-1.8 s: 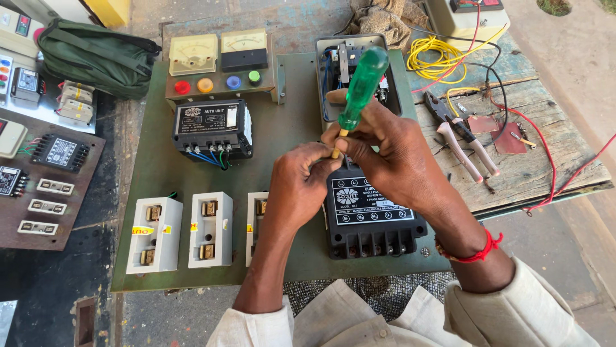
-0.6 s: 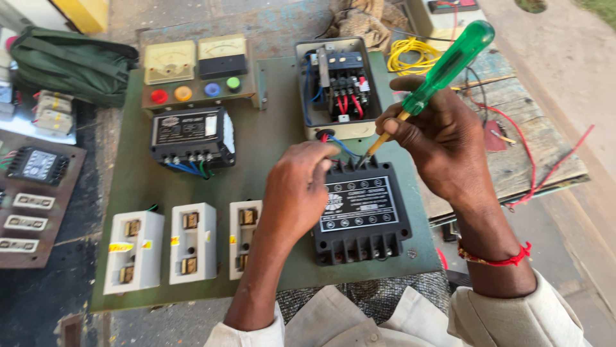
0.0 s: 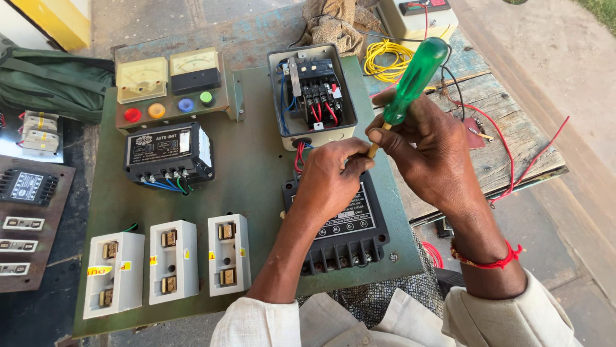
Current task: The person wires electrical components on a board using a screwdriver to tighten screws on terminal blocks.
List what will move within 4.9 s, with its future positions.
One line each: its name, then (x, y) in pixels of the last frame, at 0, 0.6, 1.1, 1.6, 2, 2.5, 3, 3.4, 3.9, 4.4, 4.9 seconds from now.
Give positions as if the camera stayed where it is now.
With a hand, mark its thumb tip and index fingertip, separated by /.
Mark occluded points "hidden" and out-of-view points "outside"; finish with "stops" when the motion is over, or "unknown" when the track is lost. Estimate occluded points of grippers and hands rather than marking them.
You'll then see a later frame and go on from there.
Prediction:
green-handled screwdriver: (397, 110) (388, 112) (407, 122) (409, 88) (404, 107) (402, 103) (391, 116) (394, 116) (399, 103) (395, 122) (407, 104)
left hand: (369, 159)/(371, 152) (363, 158)/(371, 152) (365, 161)/(371, 153) (376, 163)/(374, 152) (383, 156)/(379, 147) (380, 152)/(384, 145) (382, 151)/(379, 142) (387, 153)/(385, 141) stops
right hand: (371, 135)/(378, 103) (364, 141)/(375, 115) (473, 43)/(420, 89) (443, 21)/(418, 106) (439, 35)/(400, 103) (437, 26)/(383, 105) (437, 50)/(384, 107) (431, 51)/(391, 103) (443, 14)/(389, 106) (430, 55)/(387, 100) (455, 30)/(402, 106)

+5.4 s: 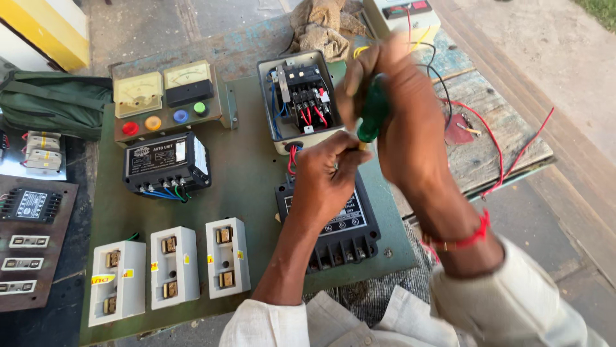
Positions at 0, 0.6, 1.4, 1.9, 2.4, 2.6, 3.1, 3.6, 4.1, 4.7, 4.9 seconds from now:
green-handled screwdriver: (372, 120) (375, 110) (359, 122) (255, 136) (261, 179) (252, 184) (252, 182) (309, 132) (306, 134) (338, 143) (357, 145)
black current-sensing unit cover with label: (335, 214) (335, 214) (335, 214) (320, 215) (322, 215) (318, 216) (318, 217) (357, 184) (399, 106) (364, 116) (364, 116)
left hand: (366, 153)/(363, 149) (356, 152)/(367, 140) (356, 153)/(355, 150) (262, 165)/(263, 178) (277, 202)/(281, 182) (271, 204)/(275, 186) (270, 206)/(278, 210) (314, 162)/(307, 148) (304, 162)/(297, 152) (321, 167)/(317, 160) (325, 178)/(326, 162)
right hand: (418, 21)/(364, 98) (415, 30)/(358, 116) (424, 43)/(357, 93) (336, 230)/(355, 168) (335, 220)/(358, 167) (333, 220)/(355, 165) (337, 217)/(356, 170) (390, 166)/(387, 137) (424, 88)/(429, 73) (366, 138)/(361, 97) (385, 109)/(376, 110)

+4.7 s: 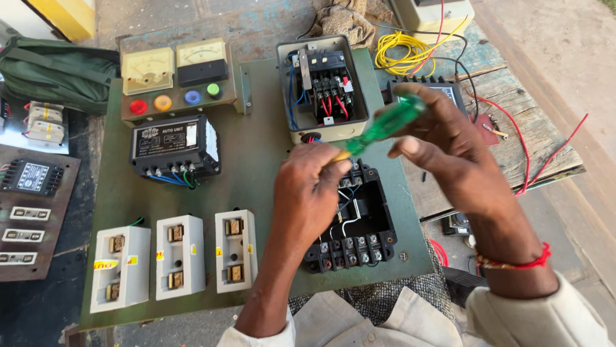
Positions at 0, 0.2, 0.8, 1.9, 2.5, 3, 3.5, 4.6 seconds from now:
green-handled screwdriver: (366, 139) (394, 145) (364, 193) (363, 222) (397, 226) (385, 218) (376, 218) (448, 219)
left hand: (346, 163)/(342, 155) (350, 175)/(352, 159) (316, 207)/(308, 198) (320, 220)/(308, 186) (311, 218)/(305, 211) (299, 204)/(298, 194) (312, 214)/(306, 206) (343, 231)/(347, 216)
right hand: (404, 137)/(399, 92) (433, 108)/(420, 108) (346, 207)/(351, 189) (343, 232)/(348, 212) (373, 221)/(376, 205) (363, 220)/(361, 191) (356, 223)/(353, 195) (462, 159)/(452, 182)

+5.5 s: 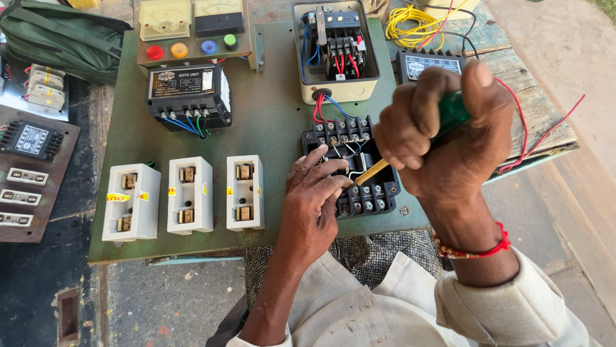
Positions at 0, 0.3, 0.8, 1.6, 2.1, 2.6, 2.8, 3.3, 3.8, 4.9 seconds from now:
green-handled screwdriver: (438, 125) (430, 124) (408, 132) (392, 132) (383, 133) (375, 142) (386, 118) (388, 135) (393, 114) (371, 138)
left hand: (336, 190)/(349, 185) (335, 188)/(345, 184) (344, 187)/(350, 175) (355, 175)/(362, 167) (356, 174)/(366, 162) (364, 176)/(355, 168) (363, 178)/(361, 166) (363, 179)/(366, 176) (361, 174)/(363, 173) (361, 178)/(354, 174)
right hand: (495, 65)/(437, 137) (462, 73)/(427, 146) (439, 80)/(404, 147) (400, 72)/(385, 143) (394, 66)/(383, 139) (394, 43)/(375, 126) (389, 47)/(388, 137) (391, 63)/(388, 143) (409, 51)/(385, 117) (407, 62)/(367, 122)

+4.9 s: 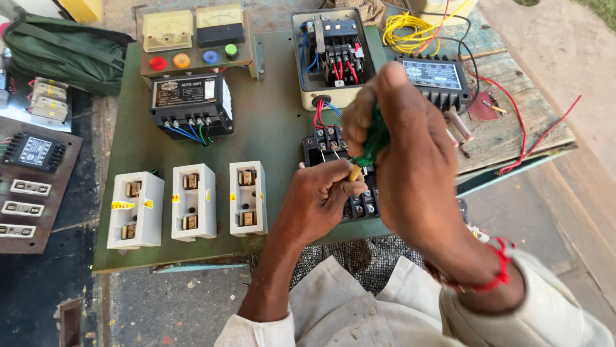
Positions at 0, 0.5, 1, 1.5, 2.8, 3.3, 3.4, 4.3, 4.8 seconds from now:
green-handled screwdriver: (372, 143) (377, 143) (381, 135) (377, 134) (373, 143) (394, 142) (396, 145) (397, 166) (399, 171)
left hand: (362, 183)/(355, 179) (360, 185)/(357, 180) (364, 186)/(348, 182) (361, 187)/(354, 181) (364, 189)/(354, 178) (373, 199)/(368, 190) (374, 200)/(369, 191) (369, 205)/(361, 198) (364, 206)/(376, 189)
right hand: (406, 70)/(368, 128) (402, 78)/(368, 143) (393, 76)/(363, 142) (389, 69)/(364, 137) (405, 64)/(371, 134) (456, 39)/(396, 127) (452, 52)/(396, 125) (444, 129)/(391, 162) (421, 122)/(397, 183)

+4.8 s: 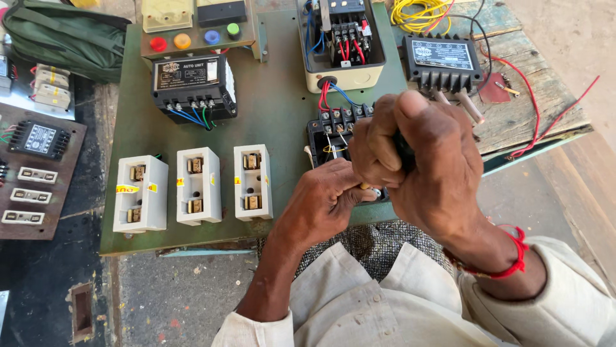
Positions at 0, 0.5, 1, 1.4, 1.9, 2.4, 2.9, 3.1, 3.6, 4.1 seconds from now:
green-handled screwdriver: (402, 154) (410, 147) (414, 151) (410, 150) (405, 151) (409, 152) (422, 154) (420, 166) (419, 162) (417, 158)
left hand: (367, 192)/(379, 174) (374, 192)/(379, 174) (371, 194)/(380, 175) (368, 193)/(382, 171) (374, 187)/(381, 172) (377, 187)/(382, 170) (384, 193)/(392, 185) (390, 206)/(422, 137) (410, 206)/(419, 130) (437, 204)/(450, 113)
right hand: (425, 97)/(400, 165) (444, 92)/(404, 161) (428, 89)/(419, 164) (427, 99)/(415, 173) (435, 100)/(400, 168) (449, 101)/(406, 161) (458, 101)/(423, 160) (439, 95)/(421, 169) (433, 102)/(430, 175) (433, 112)/(414, 174)

